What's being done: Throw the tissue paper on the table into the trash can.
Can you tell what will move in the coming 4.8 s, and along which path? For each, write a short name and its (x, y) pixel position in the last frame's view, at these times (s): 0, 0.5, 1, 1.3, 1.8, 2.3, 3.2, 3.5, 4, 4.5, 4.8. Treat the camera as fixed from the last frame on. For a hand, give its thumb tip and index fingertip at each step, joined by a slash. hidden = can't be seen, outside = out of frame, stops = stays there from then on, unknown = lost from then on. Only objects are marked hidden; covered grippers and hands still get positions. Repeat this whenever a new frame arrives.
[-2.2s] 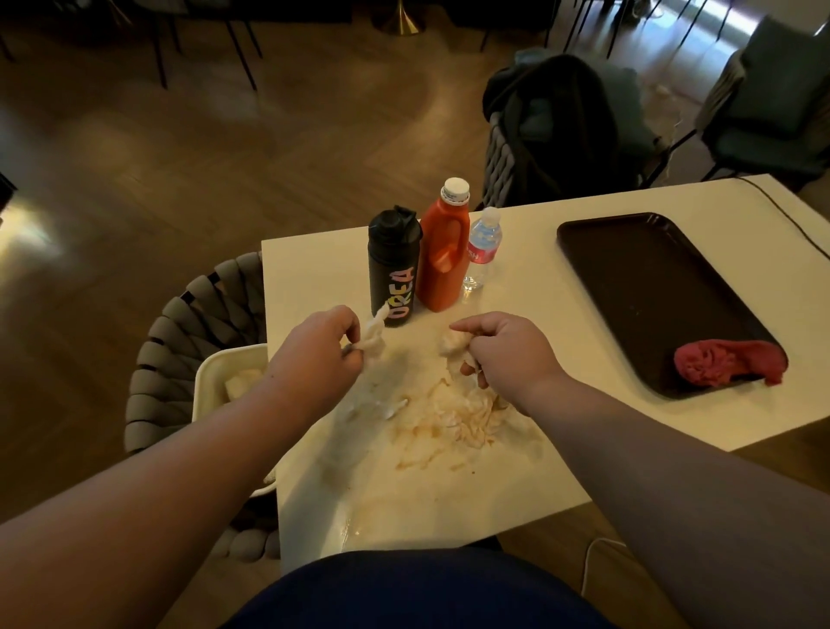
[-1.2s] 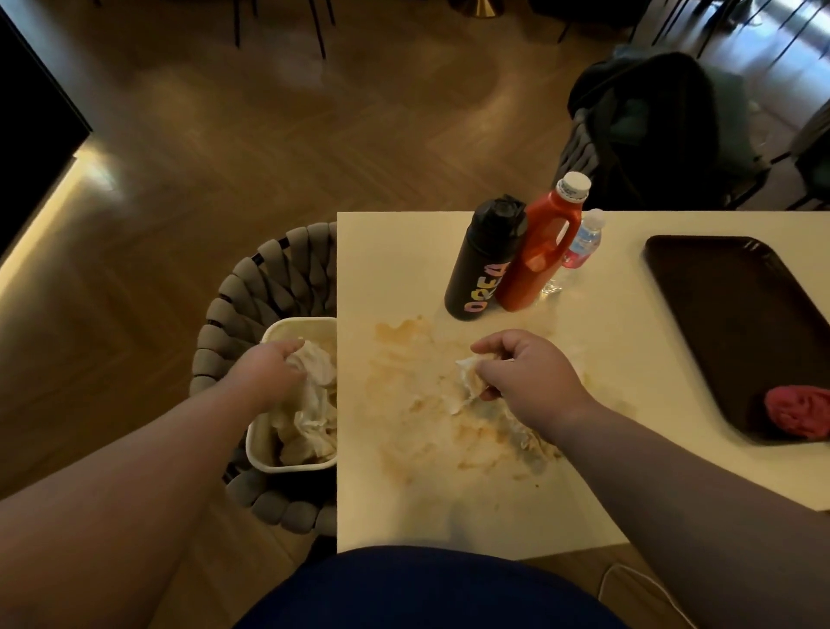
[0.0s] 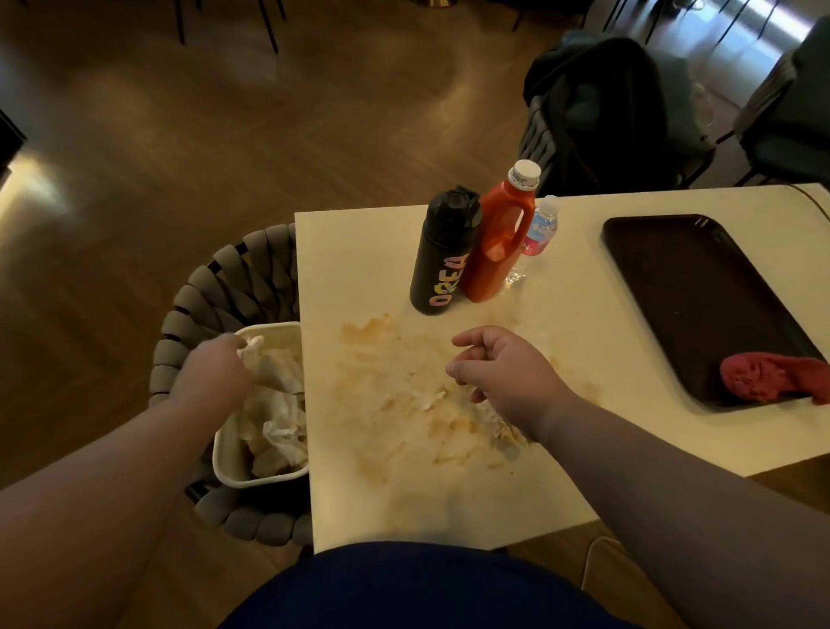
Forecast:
brown-stained tissue: (499, 425) (499, 425) (499, 425) (510, 406) (442, 354) (383, 329) (260, 368) (241, 361) (241, 361) hidden hidden
crumpled white tissue: hidden (552, 412) (552, 412) (552, 412) (541, 405) (523, 348) (408, 379) (362, 388) (273, 400) hidden hidden
left hand: (240, 367)/(239, 346) (409, 340)/(405, 322) (516, 425)/(545, 377) (513, 405)/(518, 398) (455, 352)/(461, 335) (379, 323)/(393, 306) (263, 384)/(243, 350) (329, 409)/(315, 350) (256, 409)/(249, 370) (316, 380)/(312, 352) (439, 346)/(438, 347)
right hand: (448, 364)/(451, 343) (586, 385)/(579, 369) (579, 423)/(586, 399) (578, 425)/(588, 400) (565, 423)/(562, 419) (567, 341)/(537, 321) (394, 370)/(393, 351) (357, 381)/(347, 364) (369, 385)/(351, 364) (480, 374)/(480, 356) (581, 386)/(581, 369)

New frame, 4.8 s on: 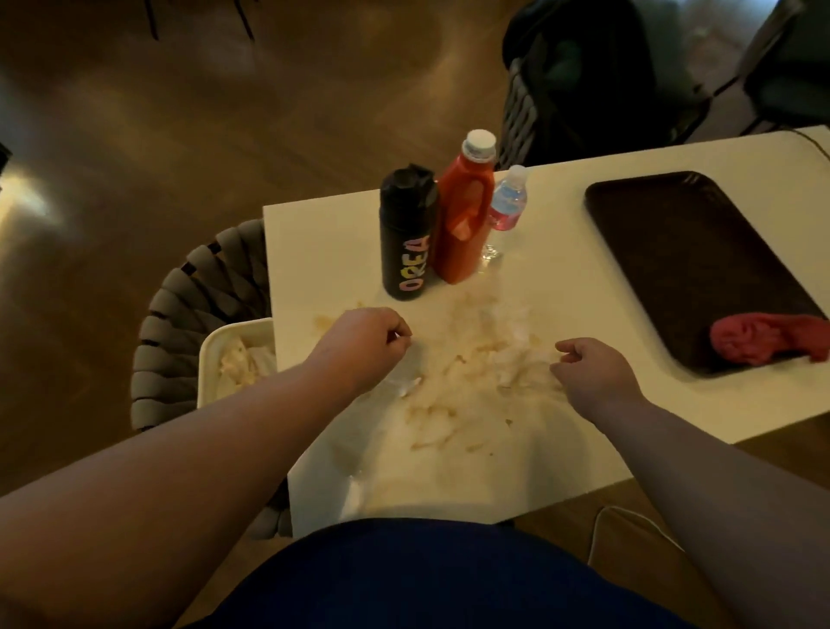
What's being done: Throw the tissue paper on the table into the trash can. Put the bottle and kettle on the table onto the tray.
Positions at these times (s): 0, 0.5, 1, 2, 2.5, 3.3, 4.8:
black lettered flask: (407, 233) (407, 233) (407, 233) (407, 233) (407, 233) (407, 233) (421, 220)
folded white tissue: (514, 340) (514, 340) (517, 339) (427, 282) (233, 375) hidden hidden
thin flat white tissue: (532, 376) (532, 377) (545, 378) (517, 331) (437, 345) (313, 362) hidden
left hand: (405, 333)/(406, 334) (454, 355)/(452, 354) (514, 364)/(519, 320) (424, 284)/(439, 271) (225, 372)/(232, 372) (297, 361)/(299, 338) (466, 252)/(406, 223)
right hand: (557, 363)/(559, 344) (558, 373)/(555, 373) (569, 379)/(569, 382) (542, 319)/(539, 311) (460, 331)/(446, 326) (310, 363)/(312, 340) (517, 245)/(524, 229)

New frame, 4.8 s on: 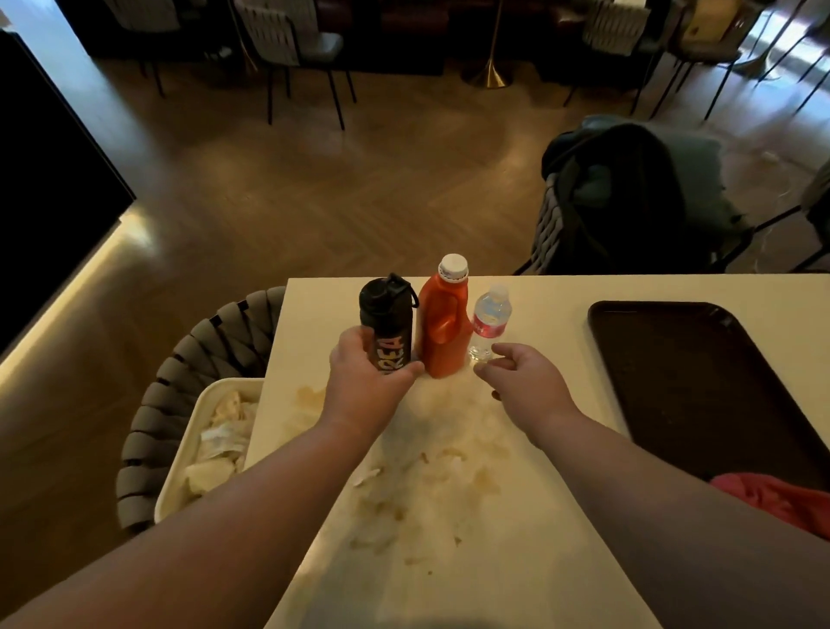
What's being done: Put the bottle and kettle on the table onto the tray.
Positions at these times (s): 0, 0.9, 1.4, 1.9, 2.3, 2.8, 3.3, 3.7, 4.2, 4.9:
black lettered flask: (388, 324) (454, 358) (678, 352) (681, 321) (674, 318) stops
orange jug with white cap: (445, 320) (445, 320) (445, 320) (445, 320) (445, 320) (445, 320) (443, 320) (482, 344) (648, 397) (699, 371)
left hand: (420, 362)/(373, 325) (484, 387)/(458, 333) (664, 389)/(615, 325) (636, 377)/(591, 322) (596, 384)/(553, 340) (442, 326)/(403, 303) (447, 311)/(444, 285) (491, 340)/(486, 313) (651, 393)/(625, 340) (633, 401)/(591, 347)
right hand: (475, 361)/(492, 345) (455, 402)/(455, 362) (644, 373)/(682, 350) (659, 337)/(687, 322) (638, 349)/(674, 340) (471, 359)/(480, 337) (462, 340)/(464, 320) (451, 379)/(473, 325) (609, 412)/(644, 372) (664, 375)/(721, 348)

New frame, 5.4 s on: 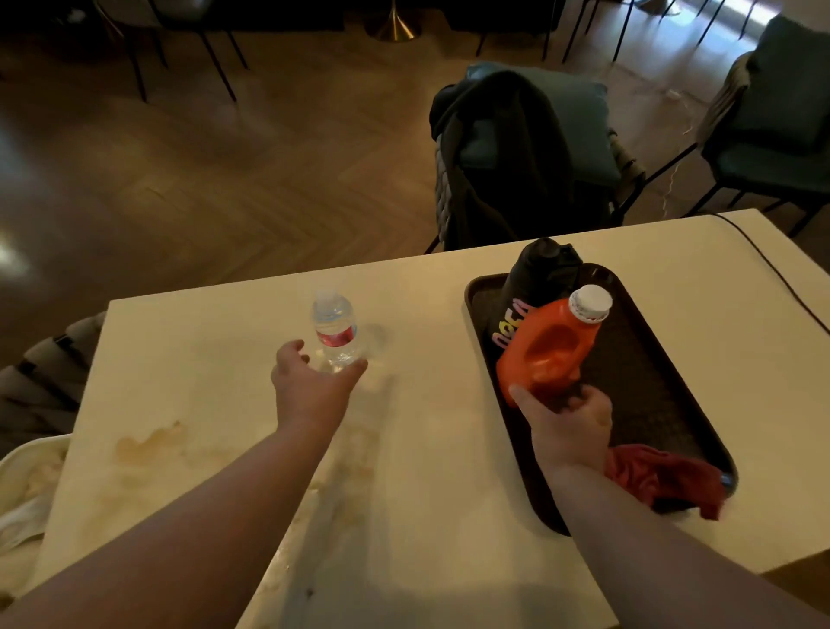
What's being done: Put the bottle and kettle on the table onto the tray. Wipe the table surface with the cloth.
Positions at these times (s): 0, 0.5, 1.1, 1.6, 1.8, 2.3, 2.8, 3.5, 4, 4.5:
small clear water bottle: (336, 331) (332, 324) (410, 393) (561, 425) (554, 413) stops
red cloth: (661, 477) (661, 477) (661, 477) (661, 477) (661, 477) (643, 471) (572, 504) (239, 600) (280, 597) outside
left hand: (363, 358)/(304, 342) (356, 327)/(328, 298) (440, 419)/(411, 358) (497, 465)/(455, 382) (488, 472)/(446, 391) (492, 478)/(447, 403) (522, 526)/(517, 454) outside/(158, 615) outside outside/(137, 597)
right hand: (513, 388)/(581, 383) (361, 387)/(406, 342) (384, 425)/(403, 383) (530, 433)/(561, 415) (528, 420)/(561, 399) (602, 502)/(608, 498) (584, 516)/(584, 522) (241, 610)/(238, 597) outside/(312, 608) outside

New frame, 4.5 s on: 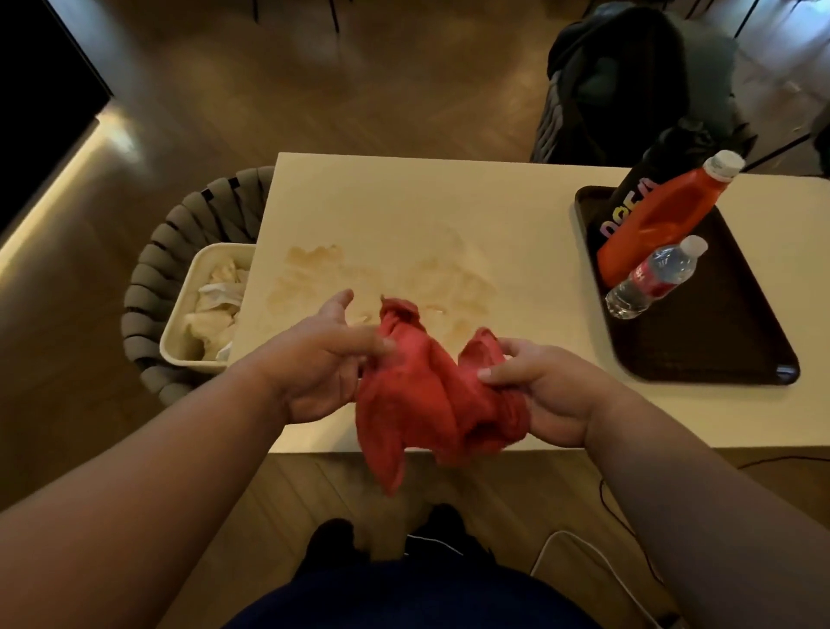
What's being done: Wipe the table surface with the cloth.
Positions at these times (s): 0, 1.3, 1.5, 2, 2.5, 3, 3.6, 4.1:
red cloth: (434, 396) (417, 408) (423, 404) (414, 401) (406, 390) (386, 370) (410, 354) (408, 387)
left hand: (397, 353)/(364, 296) (364, 399)/(368, 365) (374, 427)/(388, 404) (331, 416)/(291, 343) (305, 438)/(286, 336) (322, 390)/(334, 338) (324, 376)/(314, 313) (369, 391)/(354, 321)
right hand: (473, 372)/(461, 351) (459, 380)/(473, 356) (408, 412)/(439, 374) (405, 400)/(434, 358) (387, 388)/(409, 353) (367, 367)/(372, 333) (396, 348)/(397, 315) (399, 392)/(381, 354)

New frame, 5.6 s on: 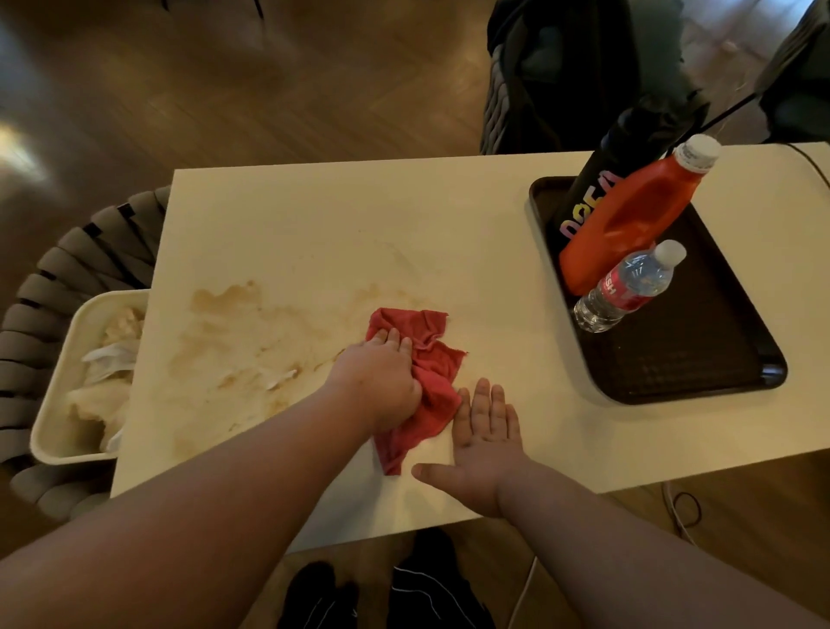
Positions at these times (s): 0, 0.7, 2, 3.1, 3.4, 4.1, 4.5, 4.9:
red cloth: (415, 379) (427, 343) (418, 324) (384, 322) (358, 342) (365, 350) (358, 324) (303, 328)
left hand: (415, 368)/(408, 327) (423, 351)/(432, 311) (284, 383)/(269, 333) (216, 449)/(192, 391) (238, 450)/(216, 392) (364, 379)/(399, 323) (363, 360)/(386, 308) (322, 360)/(319, 309)
right hand: (415, 467)/(462, 388) (435, 456)/(458, 387) (408, 332)/(406, 294) (386, 329)/(361, 290) (362, 348)/(332, 313) (411, 429)/(431, 337) (411, 423)/(426, 329) (409, 424)/(428, 329)

